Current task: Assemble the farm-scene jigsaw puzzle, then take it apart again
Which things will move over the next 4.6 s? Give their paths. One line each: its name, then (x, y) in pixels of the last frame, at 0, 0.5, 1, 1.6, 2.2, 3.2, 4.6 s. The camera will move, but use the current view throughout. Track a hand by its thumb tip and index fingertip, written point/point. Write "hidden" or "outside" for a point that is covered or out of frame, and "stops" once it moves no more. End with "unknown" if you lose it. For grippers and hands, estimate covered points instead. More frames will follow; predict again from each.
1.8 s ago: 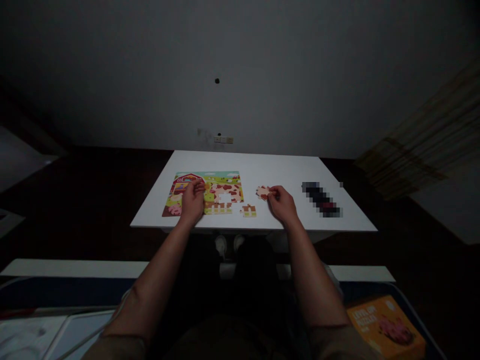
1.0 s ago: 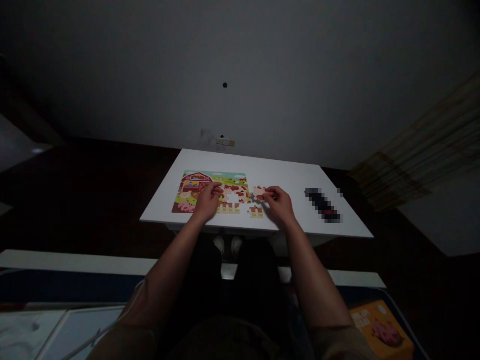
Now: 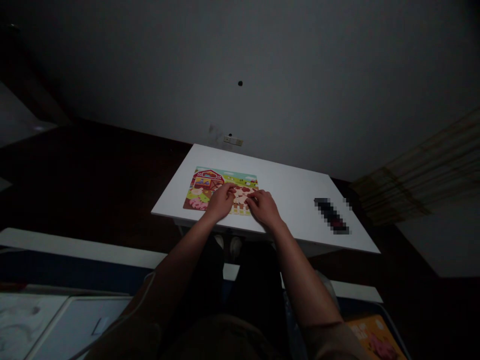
left hand: (231, 195)/(237, 187) (242, 204)/(244, 202) (241, 203)/(243, 192) (233, 199)/(239, 186) (233, 200)/(240, 189) (232, 201)/(240, 188) (242, 204)/(246, 198)
right hand: (250, 199)/(248, 197) (261, 203)/(255, 193) (249, 204)/(249, 198) (254, 197)/(251, 187) (249, 197)/(244, 190) (250, 199)/(246, 193) (267, 222)/(266, 212)

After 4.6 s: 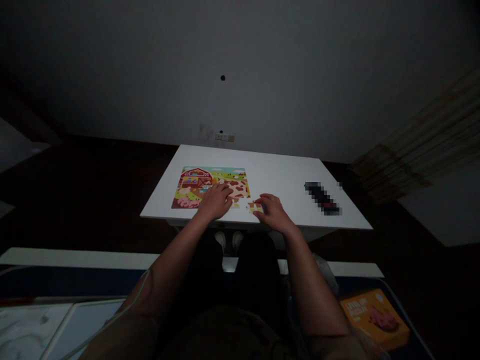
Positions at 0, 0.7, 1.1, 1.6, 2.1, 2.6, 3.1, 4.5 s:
farm-scene jigsaw puzzle: (212, 186) (212, 186) (212, 186) (212, 186) (212, 186) (212, 186) (212, 186) (252, 191)
fence-pattern puzzle piece: (254, 207) (251, 205) (247, 206) (242, 203) (243, 202) hidden hidden hidden
left hand: (229, 198)/(234, 192) (229, 198)/(233, 192) (230, 198)/(234, 192) (229, 197)/(233, 192) (230, 197)/(234, 192) (238, 199)/(237, 185) (239, 199)/(239, 185) (227, 188)/(228, 186)
right hand: (256, 212)/(254, 203) (252, 209)/(251, 202) (251, 211)/(246, 200) (248, 206)/(239, 202) (243, 213)/(237, 204) (341, 223)/(336, 218) (321, 321)/(311, 299) (291, 242)/(297, 250)

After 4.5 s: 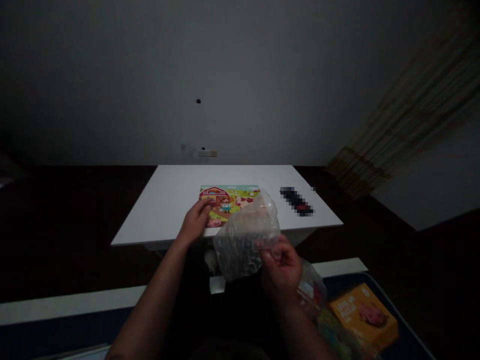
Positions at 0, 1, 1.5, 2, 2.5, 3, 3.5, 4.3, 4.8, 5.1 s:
clear plastic bag: (247, 237) (176, 205) stops
left hand: (203, 204)/(206, 202) (173, 229)/(172, 216) (208, 246)/(213, 225) unknown
right hand: (260, 248)/(268, 256) (211, 239)/(207, 229) (214, 239)/(209, 231) (207, 293)/(212, 292) (208, 350)/(217, 359) (256, 294)/(257, 308) (262, 316)/(260, 330) (229, 236)/(223, 230) (248, 230)/(238, 227) (254, 228)/(243, 225)

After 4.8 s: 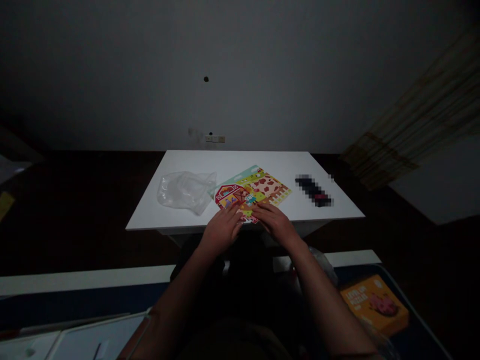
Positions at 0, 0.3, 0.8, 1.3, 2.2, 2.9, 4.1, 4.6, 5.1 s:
bunch of teal-backed puzzle pieces: hidden hidden hidden hidden (241, 211) (243, 207) (230, 203) (239, 198) (230, 200)
left hand: (238, 225)/(245, 215) (237, 221)/(244, 212) (233, 217)/(242, 206) (239, 222)/(245, 215) (235, 225)/(240, 216) (239, 217)/(243, 212) (229, 209)/(229, 201) (228, 207)/(226, 206) (224, 205)/(223, 198)
right hand: (260, 220)/(250, 217) (267, 218)/(256, 214) (254, 219)/(246, 207) (261, 217)/(252, 212) (254, 213)/(244, 204) (255, 213)/(246, 204) (233, 199)/(230, 195) (250, 193)/(250, 191) (232, 204)/(234, 193)

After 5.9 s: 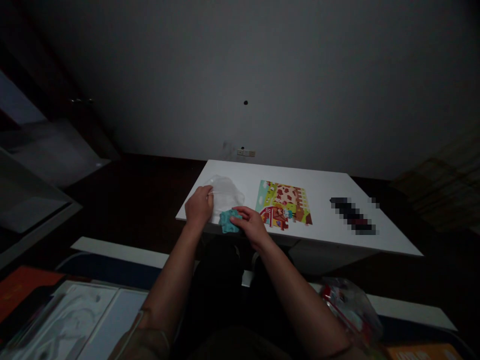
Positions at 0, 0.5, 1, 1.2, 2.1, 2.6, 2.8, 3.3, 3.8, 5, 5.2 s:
farm-scene jigsaw puzzle: (283, 204) (283, 204) (285, 200) (287, 203) (291, 205) (292, 204) (292, 204) (292, 204) (292, 204) (297, 206) (296, 206)
clear plastic bag: (222, 196) (226, 190) (231, 192) stops
bunch of teal-backed puzzle pieces: (230, 221) (235, 193) (234, 190) (234, 190) (234, 190) (234, 190) (234, 190) (234, 190) hidden hidden hidden
bunch of teal-backed puzzle pieces: hidden hidden hidden hidden (290, 217) (280, 213) (277, 212) (263, 209) (234, 194) hidden hidden
left hand: (210, 194)/(212, 188) (228, 191)/(233, 186) (252, 223)/(258, 217) (273, 233)/(279, 218) (279, 225)/(286, 217) (282, 210)/(282, 206) (272, 206)/(273, 206) (264, 211)/(260, 206) (229, 206)/(233, 197) (277, 216)/(282, 209) (279, 219)/(286, 212)
right hand: (232, 215)/(234, 210) (236, 187)/(237, 186) (271, 222)/(267, 210) (279, 231)/(274, 216) (301, 217)/(296, 221) (284, 214)/(281, 209) (289, 205)/(289, 203) (267, 212)/(263, 203) (236, 190)/(233, 190) (304, 230)/(295, 222) (301, 229)/(294, 221)

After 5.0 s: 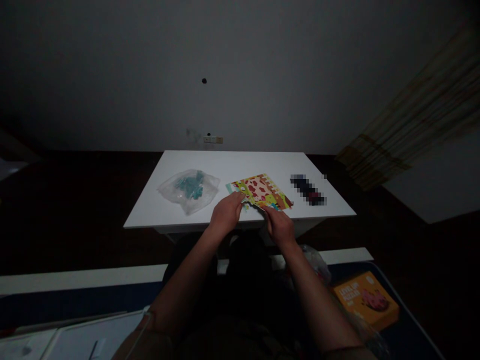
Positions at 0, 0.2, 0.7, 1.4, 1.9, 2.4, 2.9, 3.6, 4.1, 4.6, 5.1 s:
bunch of teal-backed puzzle pieces: hidden hidden hidden hidden hidden hidden (242, 207) (241, 198) (225, 204) (198, 187) hidden
left hand: (242, 206)/(246, 197) (244, 208)/(250, 199) (247, 213)/(250, 205) (241, 213)/(243, 208) (237, 216)/(243, 206) (235, 215)/(239, 207) (228, 206)/(234, 202) (214, 197)/(220, 201) (214, 206)/(222, 207) (184, 209)/(191, 208) (229, 221)/(234, 210)
right hand: (268, 215)/(260, 208) (265, 215)/(258, 208) (259, 210)/(251, 201) (256, 214)/(249, 204) (258, 219)/(247, 214) (257, 218)/(247, 212) (259, 209)/(254, 206) (249, 197)/(252, 192) (224, 208)/(228, 202) (196, 187)/(196, 186) (244, 219)/(243, 206)

